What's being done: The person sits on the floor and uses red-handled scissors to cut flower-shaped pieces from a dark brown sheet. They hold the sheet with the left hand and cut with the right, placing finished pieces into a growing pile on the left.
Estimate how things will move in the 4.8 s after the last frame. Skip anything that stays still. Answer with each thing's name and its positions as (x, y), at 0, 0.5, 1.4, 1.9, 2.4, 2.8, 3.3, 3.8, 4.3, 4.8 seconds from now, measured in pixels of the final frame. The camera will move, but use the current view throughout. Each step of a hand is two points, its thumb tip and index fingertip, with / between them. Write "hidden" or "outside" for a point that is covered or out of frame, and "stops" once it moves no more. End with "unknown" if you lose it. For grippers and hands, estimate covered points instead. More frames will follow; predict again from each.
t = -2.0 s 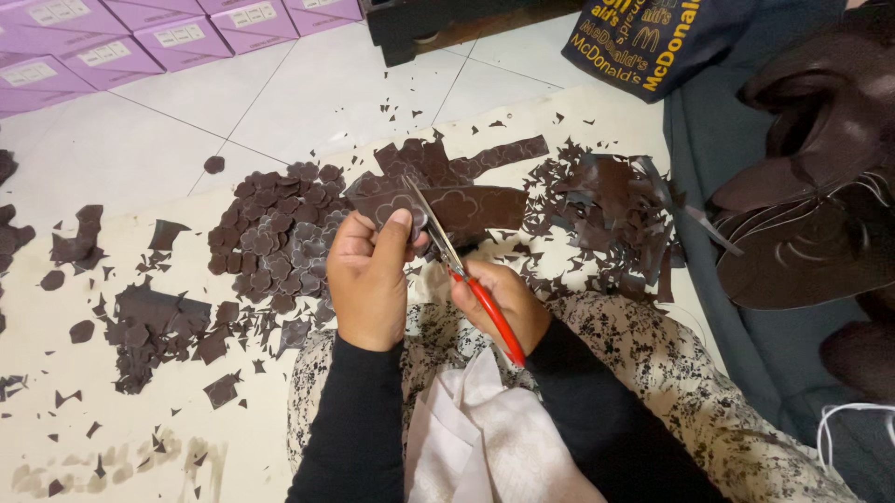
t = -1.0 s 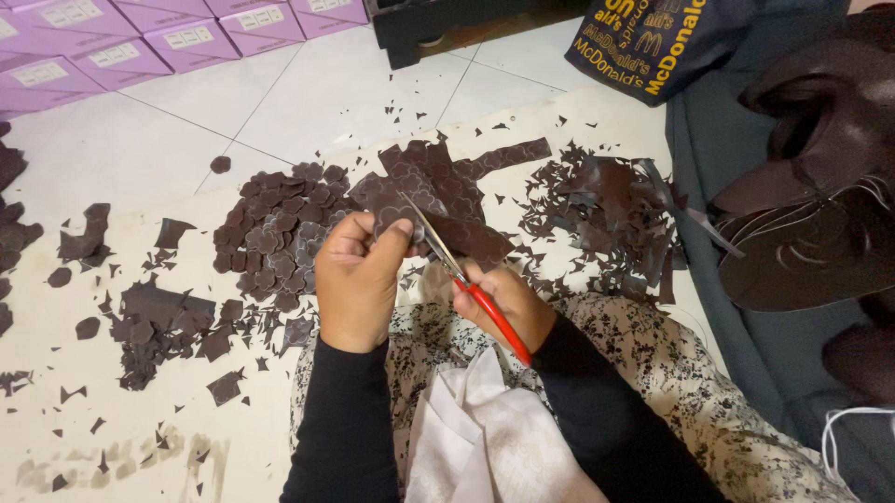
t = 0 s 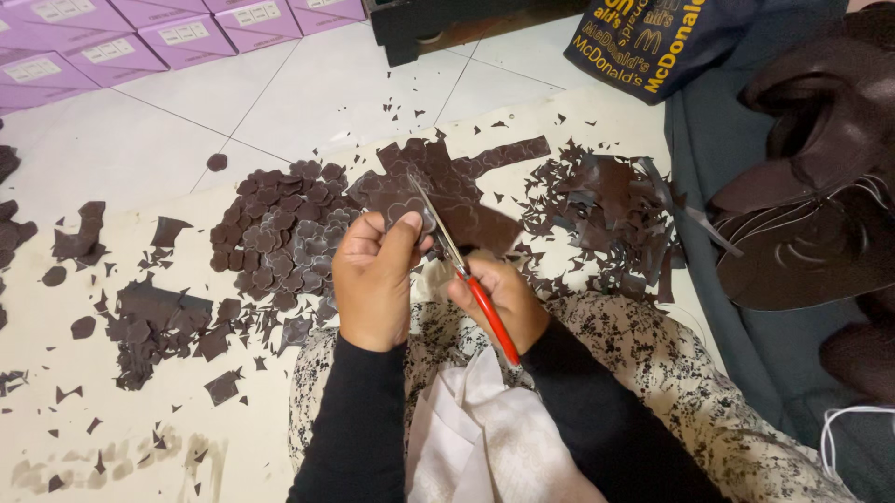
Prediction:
brown sheet with flower outlines: (473, 226) (456, 216) hidden hidden hidden hidden hidden hidden hidden hidden

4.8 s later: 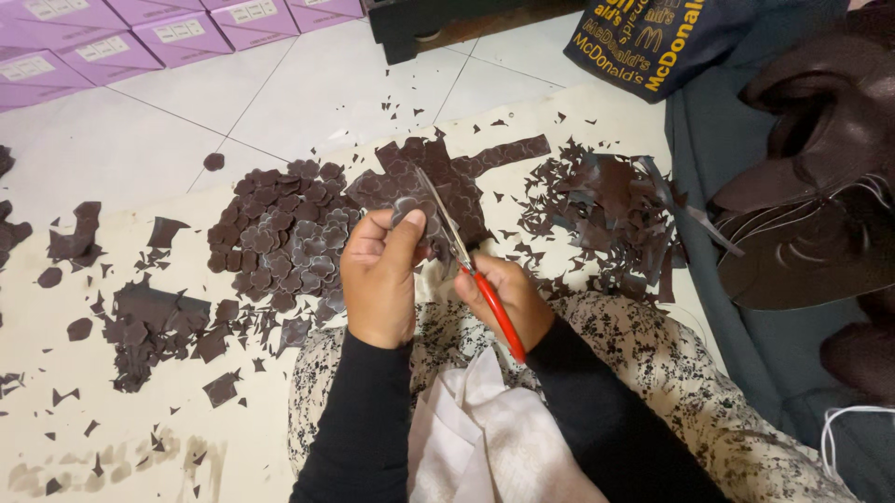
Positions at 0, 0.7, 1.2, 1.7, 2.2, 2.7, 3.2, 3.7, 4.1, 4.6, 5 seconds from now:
red-handled scissors: (470, 265) (469, 265) (491, 244) (497, 240) (491, 249) (486, 252) (489, 248) (490, 249) (490, 249) (544, 214) (616, 196)
brown flower-shaped cutout: (411, 212) (400, 202) (437, 163) (446, 168) (429, 169) (429, 179) (446, 192) (443, 190) (443, 190) (447, 216) (336, 239)
left hand: (412, 219)/(416, 219) (404, 208)/(404, 209) (447, 172)/(443, 161) (458, 177)/(451, 164) (438, 181)/(426, 156) (438, 190)/(425, 169) (456, 200)/(445, 190) (451, 197)/(440, 181) (450, 197)/(441, 183) (450, 226)/(452, 212) (343, 240)/(325, 230)
right hand: (460, 279)/(450, 293) (458, 281)/(450, 290) (483, 250)/(483, 277) (492, 245)/(487, 272) (482, 260)/(481, 280) (475, 263)/(476, 280) (482, 251)/(477, 275) (487, 256)/(481, 282) (489, 257)/(484, 283) (546, 212)/(522, 244) (628, 190)/(584, 220)

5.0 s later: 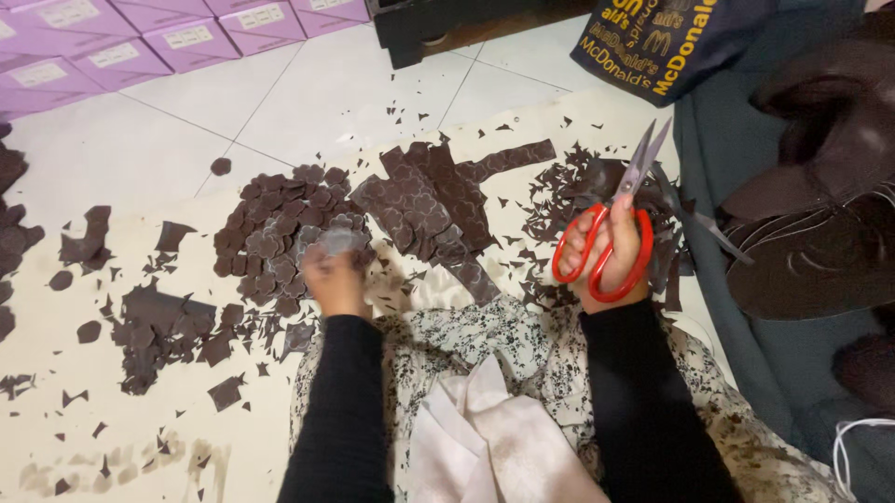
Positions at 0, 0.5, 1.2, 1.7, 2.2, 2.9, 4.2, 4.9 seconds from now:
red-handled scissors: (621, 203) (582, 242) (550, 243) (531, 249) (557, 217) (589, 223) (501, 266) (507, 273)
brown sheet with flower outlines: (464, 268) (461, 256) (476, 265) (477, 268) (478, 227) (471, 199) (420, 196) (422, 194)
left hand: (347, 245)/(330, 234) (480, 272)/(423, 233) (491, 295)/(460, 270) (480, 283)/(471, 261) (463, 221)/(456, 217) (475, 196)/(487, 206) (453, 215)/(437, 204) (450, 218)/(431, 202)
right hand: (634, 197)/(589, 226) (576, 241)/(562, 272) (527, 245)/(532, 275) (501, 251)/(508, 275) (519, 224)/(529, 227) (544, 257)/(553, 254) (496, 291)/(492, 295) (495, 291)/(498, 303)

